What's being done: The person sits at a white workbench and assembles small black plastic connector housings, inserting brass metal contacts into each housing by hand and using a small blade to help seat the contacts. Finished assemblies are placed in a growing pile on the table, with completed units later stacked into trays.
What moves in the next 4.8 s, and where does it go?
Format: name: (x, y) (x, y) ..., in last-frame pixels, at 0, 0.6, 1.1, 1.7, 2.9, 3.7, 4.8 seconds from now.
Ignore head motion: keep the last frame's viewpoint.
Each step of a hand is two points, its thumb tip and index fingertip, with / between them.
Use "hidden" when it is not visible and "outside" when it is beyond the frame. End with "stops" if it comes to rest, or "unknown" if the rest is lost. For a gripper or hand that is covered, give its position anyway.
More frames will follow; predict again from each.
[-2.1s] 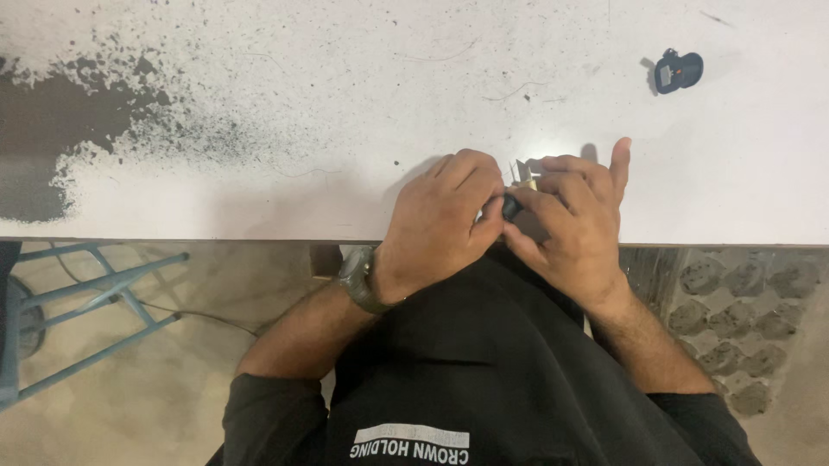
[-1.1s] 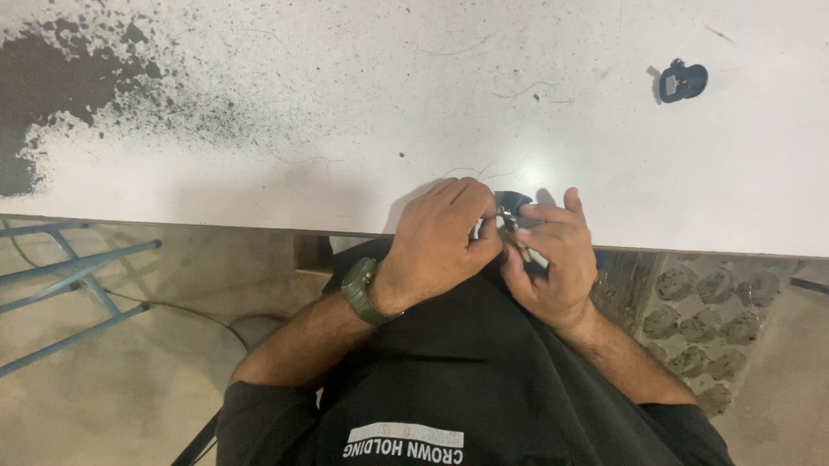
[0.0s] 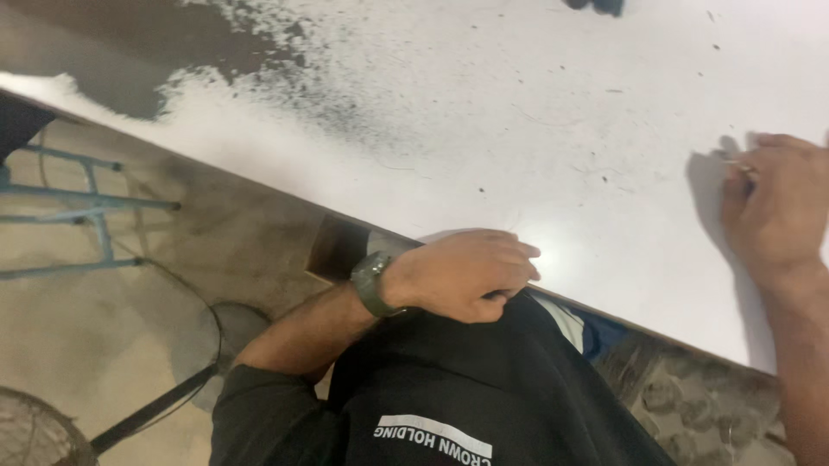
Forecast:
small blade with taped handle: (741, 167) (670, 187) (608, 205) (660, 267) (589, 248) (554, 291) (552, 287)
black plastic connector housing: hidden hidden outside (498, 180) (565, 251) (558, 252) (557, 253)
right hand: (729, 170)/(735, 163) (412, 269)/(409, 262) (612, 215)/(613, 206) (654, 267)/(666, 258) (546, 271)/(574, 252) (545, 283)/(559, 280) (544, 287)/(553, 284)

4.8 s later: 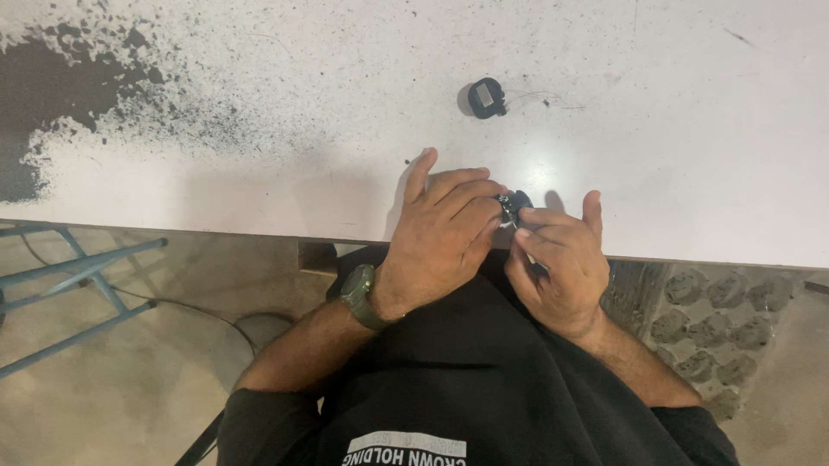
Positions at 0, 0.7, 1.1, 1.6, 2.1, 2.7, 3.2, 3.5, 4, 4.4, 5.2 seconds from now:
small blade with taped handle: (523, 239) (555, 179) (534, 184) (527, 190) (520, 255) (588, 193) (557, 170) (544, 179) (548, 187) (538, 244) (530, 255)
black plastic connector housing: (514, 206) (513, 206) (513, 208) (508, 217) (511, 221) (574, 170) (675, 117) stops
black plastic connector housing: (486, 98) (486, 98) (486, 98) (486, 98) (486, 98) (486, 98) (503, 208) (510, 202) (516, 206) stops
left hand: (492, 224)/(497, 213) (487, 218)/(490, 191) (489, 224)/(493, 215) (481, 226)/(474, 218) (492, 236)/(481, 229) (500, 169)/(485, 136) (499, 201)/(507, 173) (462, 200)/(469, 186) (493, 232)/(501, 213) (492, 230)/(493, 217) (500, 232)/(503, 222)
right hand: (517, 239)/(521, 239) (521, 230)/(535, 202) (503, 228)/(523, 201) (502, 237)/(517, 207) (512, 255)/(523, 250) (580, 209)/(591, 198) (520, 230)/(534, 191) (504, 225)/(528, 197) (510, 226)/(534, 201) (529, 240)/(543, 234) (513, 246)/(523, 243)

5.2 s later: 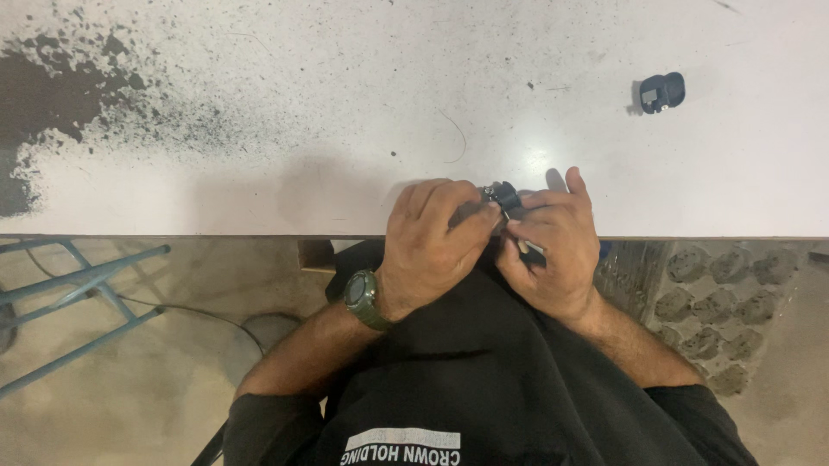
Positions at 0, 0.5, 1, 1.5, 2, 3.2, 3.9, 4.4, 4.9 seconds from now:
small blade with taped handle: (523, 241) (522, 237) (522, 242) (514, 248) (516, 239) (523, 177) (519, 244) (619, 146) (612, 153)
black plastic connector housing: (503, 197) (504, 197) (507, 198) (503, 194) (500, 199) (500, 200) (503, 202) (594, 110) (717, 95)
left hand: (490, 220)/(493, 209) (486, 225)/(488, 213) (491, 217)/(490, 209) (484, 214)/(481, 206) (479, 218)/(479, 204) (476, 205)/(470, 201) (487, 220)/(473, 216) (471, 199)/(465, 188) outside
right hand: (506, 233)/(515, 229) (512, 233)/(520, 227) (509, 233)/(519, 229) (507, 238)/(514, 240) (509, 229)/(508, 230) (497, 218)/(511, 191) (509, 239)/(518, 235) (617, 154)/(630, 145) (613, 166)/(635, 158)

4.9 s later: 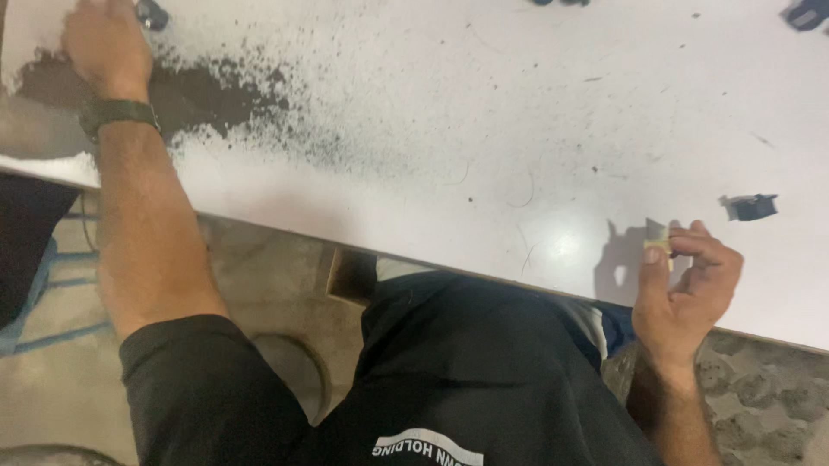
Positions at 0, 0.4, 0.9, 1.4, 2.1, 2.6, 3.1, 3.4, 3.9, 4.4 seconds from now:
small blade with taped handle: (657, 239) (638, 235) (603, 225) (581, 252) (570, 295) (568, 297) (566, 299) (568, 294) (567, 299) (556, 292)
black plastic connector housing: (152, 14) (338, 29) (568, 240) (555, 259) stops
left hand: outside (348, 42)/(348, 27) (563, 261)/(580, 246) (532, 273)/(546, 264) (534, 274)/(540, 264) (546, 278)/(550, 267) (533, 268)/(533, 260) (533, 273)/(533, 268) (535, 266)/(537, 259) (532, 268)/(534, 259)
right hand: (656, 250)/(678, 247) (639, 252)/(648, 245) (570, 276)/(596, 234) (547, 275)/(573, 259) (560, 289)/(571, 285) (553, 291)/(566, 287) (557, 292)/(569, 291) (557, 290)/(567, 282) (554, 290)/(564, 284) (551, 294)/(560, 291)

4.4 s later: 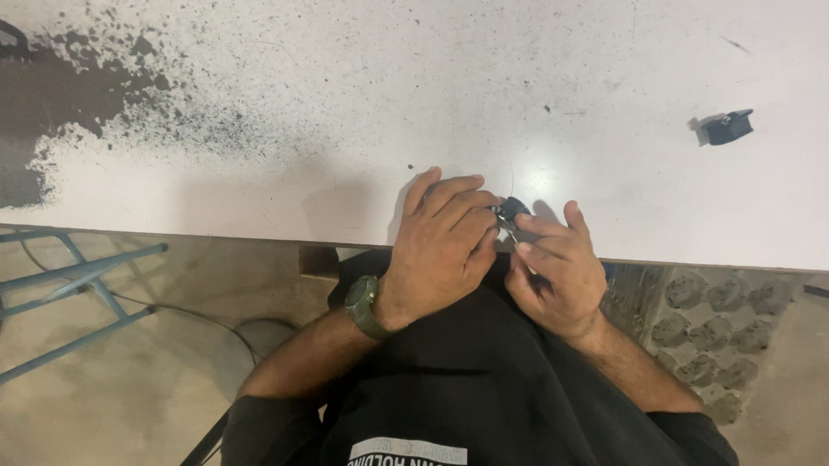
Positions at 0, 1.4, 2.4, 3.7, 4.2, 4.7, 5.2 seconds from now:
small blade with taped handle: (521, 251) (531, 191) (526, 193) (525, 258) (535, 261) (641, 176) (451, 273)
black plastic connector housing: (512, 211) (498, 210) (498, 216) (509, 220) (516, 221) (769, 115) (769, 115)
black plastic connector housing: (12, 41) (12, 41) (12, 41) (12, 41) (12, 41) outside (355, 136)
left hand: (491, 232)/(491, 221) (479, 234)/(484, 224) (481, 225)/(474, 218) (489, 237)/(481, 232) (496, 241)/(488, 236) (37, 59)/outside (354, 143)/(351, 117)
right hand: (517, 253)/(525, 252) (503, 230)/(521, 204) (505, 235)/(521, 211) (514, 252)/(527, 250) (524, 251)/(532, 251) (636, 190)/(663, 180) (466, 291)/(458, 289)

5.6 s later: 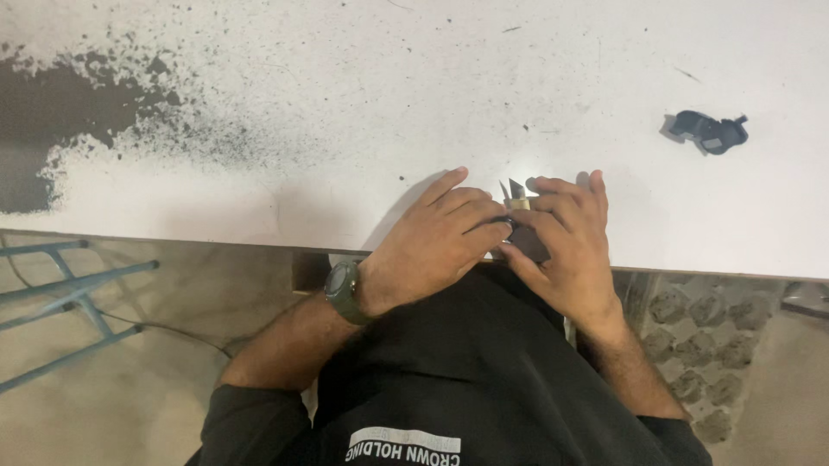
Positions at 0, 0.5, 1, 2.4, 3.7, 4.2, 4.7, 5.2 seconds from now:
small blade with taped handle: (518, 198) (547, 230) (524, 259) (517, 257) (513, 206) (537, 240) (514, 263) (656, 178)
black plastic connector housing: (506, 228) (508, 217) (505, 218) (500, 220) (506, 229) (502, 226) (501, 230) (675, 100)
left hand: (490, 249)/(501, 230) (488, 246)/(483, 227) (484, 243)/(488, 235) (477, 241)/(479, 231) (486, 233)/(484, 221) (479, 235)/(471, 230) (484, 243)/(474, 238) (445, 205)/(439, 203)
right hand: (506, 248)/(514, 214) (526, 243)/(536, 241) (512, 251)/(521, 248) (511, 254)/(512, 253) (490, 246)/(505, 221) (516, 249)/(522, 244) (508, 259)/(516, 254) (639, 179)/(662, 164)

